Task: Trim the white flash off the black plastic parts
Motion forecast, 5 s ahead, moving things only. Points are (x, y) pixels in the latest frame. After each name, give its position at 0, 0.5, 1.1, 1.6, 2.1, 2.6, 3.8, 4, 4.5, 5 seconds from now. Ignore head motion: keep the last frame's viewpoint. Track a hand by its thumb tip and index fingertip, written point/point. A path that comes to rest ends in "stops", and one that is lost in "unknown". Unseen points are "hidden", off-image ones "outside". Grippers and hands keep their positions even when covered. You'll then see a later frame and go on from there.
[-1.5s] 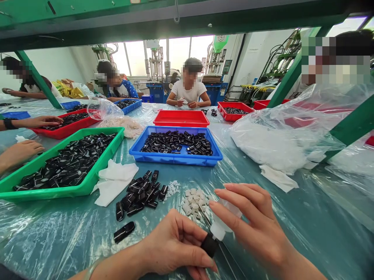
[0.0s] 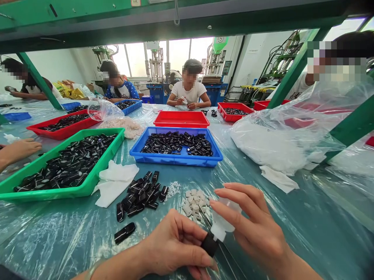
translucent squeeze bottle: (225, 218) (227, 192) (228, 187) (225, 189) stops
black plastic shell: (210, 244) (198, 216) (184, 196) (193, 213) (199, 227) (201, 230) (197, 228) (196, 227) (174, 186) (178, 191)
small grey end cap: hidden hidden hidden hidden hidden (210, 222) (200, 222) (198, 220) hidden hidden
left hand: (219, 264)/(220, 265) (210, 228)/(208, 227) (194, 203)/(191, 201) (204, 222)/(201, 218) (207, 241)/(209, 229) (207, 241)/(211, 234) (204, 238)/(206, 243) (203, 237)/(204, 244) (178, 181)/(181, 188) (167, 172)/(186, 190)
right hand: (231, 206)/(212, 207) (225, 193)/(218, 181) (219, 190)/(223, 182) (224, 204)/(204, 195) (221, 208)/(215, 216) (211, 222)/(213, 231) (208, 226)/(196, 227) (208, 226)/(197, 229) (197, 218)/(186, 211) (184, 205)/(176, 208)

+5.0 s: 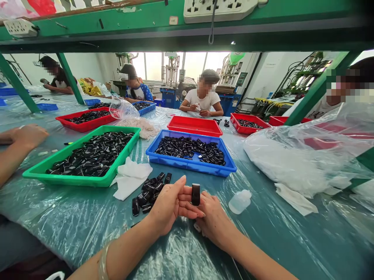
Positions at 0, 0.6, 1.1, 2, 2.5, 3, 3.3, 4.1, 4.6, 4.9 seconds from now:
black plastic shell: (196, 194) (210, 222) (213, 237) (211, 234) (215, 231) (213, 225) (206, 213) (124, 151) hidden hidden
small grey end cap: hidden (215, 219) (221, 237) (218, 233) (220, 230) (216, 221) (208, 202) hidden hidden hidden
left hand: (186, 175)/(203, 195) (216, 231)/(219, 229) (216, 248)/(223, 251) (213, 240)/(214, 252) (216, 239)/(225, 246) (219, 236)/(222, 240) (202, 192)/(214, 217) (122, 146)/(127, 146) (147, 188)/(145, 188) (141, 227)/(137, 230)
right hand: (196, 210)/(187, 211) (220, 210)/(223, 223) (221, 230)/(227, 243) (215, 227)/(213, 231) (222, 217)/(217, 228) (221, 210)/(213, 219) (224, 204)/(214, 212) (217, 213)/(207, 218) (217, 212)/(207, 220) (213, 216)/(205, 225)

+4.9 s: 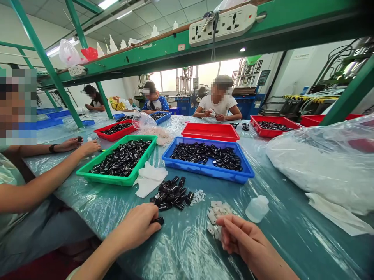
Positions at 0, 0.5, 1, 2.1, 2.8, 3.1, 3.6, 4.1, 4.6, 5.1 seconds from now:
translucent squeeze bottle: (257, 208) (257, 208) (257, 208) (257, 208) (256, 205) (252, 214) (244, 220) (244, 222) (245, 226) (245, 226)
black plastic shell: (158, 222) (217, 226) (221, 211) (220, 213) (222, 217) (225, 221) (228, 228) stops
left hand: (158, 222)/(155, 224) (219, 237)/(217, 233) (217, 193)/(222, 213) (223, 205)/(221, 219) (230, 225)/(232, 221) (231, 229)/(233, 232) (234, 235)/(232, 243) stops
right hand: (223, 216)/(216, 226) (219, 229)/(209, 225) (224, 217)/(223, 214) (238, 215)/(241, 211) (244, 205)/(246, 196) (257, 212)/(239, 195) (263, 212)/(237, 201) (259, 214)/(237, 204) (256, 217)/(235, 206) (259, 220)/(235, 207)

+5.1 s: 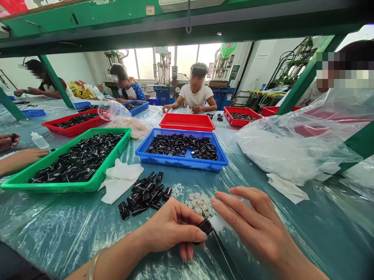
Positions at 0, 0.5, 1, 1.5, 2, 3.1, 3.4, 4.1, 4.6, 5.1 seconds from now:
translucent squeeze bottle: (220, 220) (220, 221) (223, 221) (226, 223) (223, 221) (224, 215) (233, 191) (231, 192) (228, 194) (228, 194)
black plastic shell: (205, 227) (208, 233) (208, 234) (209, 236) (209, 235) (209, 231) (180, 184) (151, 160) (173, 176) (186, 191)
left hand: (210, 236)/(209, 241) (213, 241)/(211, 250) (213, 241)/(212, 250) (212, 242)/(213, 250) (212, 244)/(213, 253) (213, 244)/(214, 244) (188, 192)/(187, 189) (160, 165)/(158, 163) (182, 181)/(178, 179) (198, 200)/(190, 196)
right hand: (234, 213)/(211, 202) (233, 211)/(213, 201) (236, 208)/(214, 202) (237, 212)/(215, 204) (236, 208)/(214, 200) (239, 205)/(215, 195) (222, 195)/(223, 179) (216, 193)/(222, 186) (222, 205)/(218, 199) (200, 221)/(198, 232)

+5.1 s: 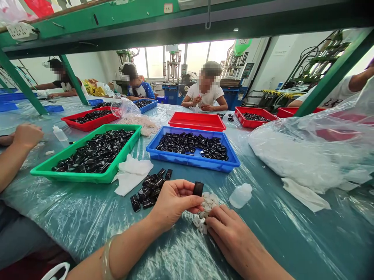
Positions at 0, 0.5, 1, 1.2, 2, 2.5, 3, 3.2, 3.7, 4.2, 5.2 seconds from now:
black plastic shell: (198, 189) (205, 207) (212, 222) (213, 223) (210, 224) (210, 224) (212, 221) (210, 218) (182, 173) (190, 184) (203, 216)
small grey end cap: hidden (215, 208) (220, 214) (220, 220) (214, 219) (213, 218) (214, 218) (211, 216) (182, 167) hidden hidden
left hand: (211, 199)/(202, 194) (219, 219)/(208, 209) (222, 231)/(219, 223) (220, 235)/(218, 227) (219, 237)/(213, 229) (218, 240)/(210, 231) (222, 234)/(211, 224) (221, 231)/(212, 220) (193, 178)/(187, 172) (199, 190)/(199, 187) (207, 218)/(218, 226)
right hand: (211, 220)/(207, 231) (223, 215)/(213, 212) (228, 221)/(226, 220) (228, 229)/(223, 230) (220, 223)/(211, 225) (221, 223)/(211, 228) (220, 225)/(212, 213) (229, 211)/(218, 198) (204, 209)/(195, 208) (187, 189)/(189, 184) (223, 215)/(214, 216)

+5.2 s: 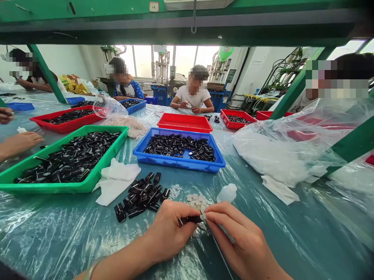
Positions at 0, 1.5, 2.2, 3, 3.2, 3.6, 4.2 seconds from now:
black plastic shell: (192, 220) (199, 232) (198, 237) (204, 244) (205, 246) (203, 234) (182, 188)
small grey end cap: (203, 217) (209, 230) (209, 235) (212, 242) (212, 243) (207, 227) (184, 179)
left hand: (195, 222)/(206, 229) (201, 238)/(204, 252) (201, 244)/(210, 255) (207, 260)/(217, 262) (207, 264)/(216, 263) (209, 254)/(215, 250) (188, 199)/(186, 178)
right hand: (211, 218)/(202, 220) (211, 227)/(216, 237) (209, 236)/(211, 234) (211, 231)/(210, 234) (207, 236)/(209, 235) (207, 217)/(207, 224) (201, 211)/(197, 222)

